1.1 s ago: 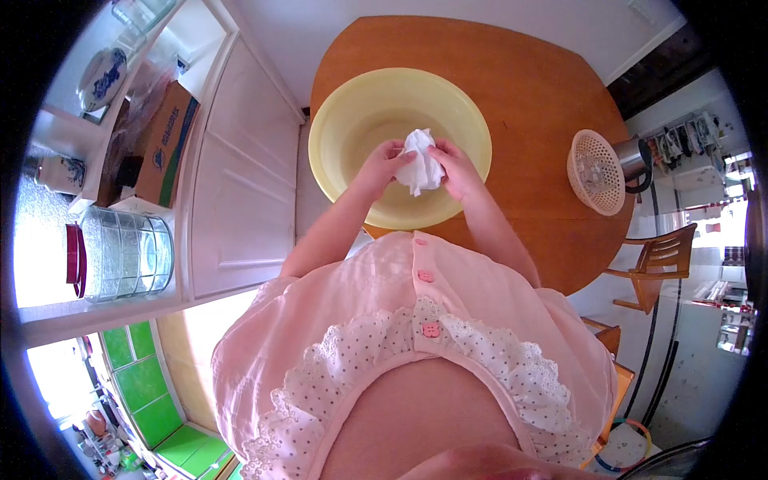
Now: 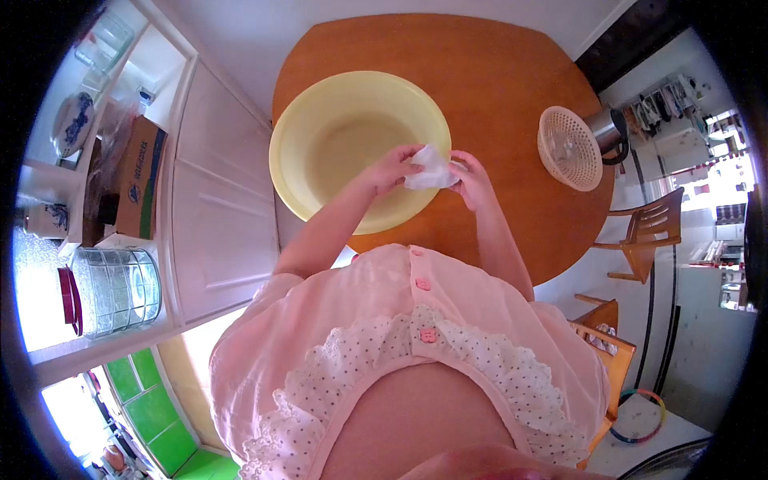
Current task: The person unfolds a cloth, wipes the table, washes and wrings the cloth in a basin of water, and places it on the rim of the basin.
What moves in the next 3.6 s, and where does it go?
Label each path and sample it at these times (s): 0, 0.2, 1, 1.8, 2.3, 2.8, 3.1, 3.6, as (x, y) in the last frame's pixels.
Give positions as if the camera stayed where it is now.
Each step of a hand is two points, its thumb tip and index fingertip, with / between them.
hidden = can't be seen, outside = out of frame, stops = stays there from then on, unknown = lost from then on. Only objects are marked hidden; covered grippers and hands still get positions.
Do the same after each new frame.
small white cloth: (431, 169) (445, 140) (443, 131) (443, 141) stops
left hand: (423, 165)/(425, 149) (433, 135)/(430, 117) (439, 158)/(433, 139) (440, 247)/(449, 222) (478, 246)/(483, 222) (526, 240)/(520, 217) (533, 250)/(534, 224) (549, 265)/(556, 241)
right hand: (451, 163)/(451, 155) (472, 141)/(470, 135) (441, 138)/(447, 128) (471, 238)/(486, 223) (510, 242)/(524, 224) (529, 235)/(536, 203) (539, 245)/(549, 210) (552, 260)/(559, 235)

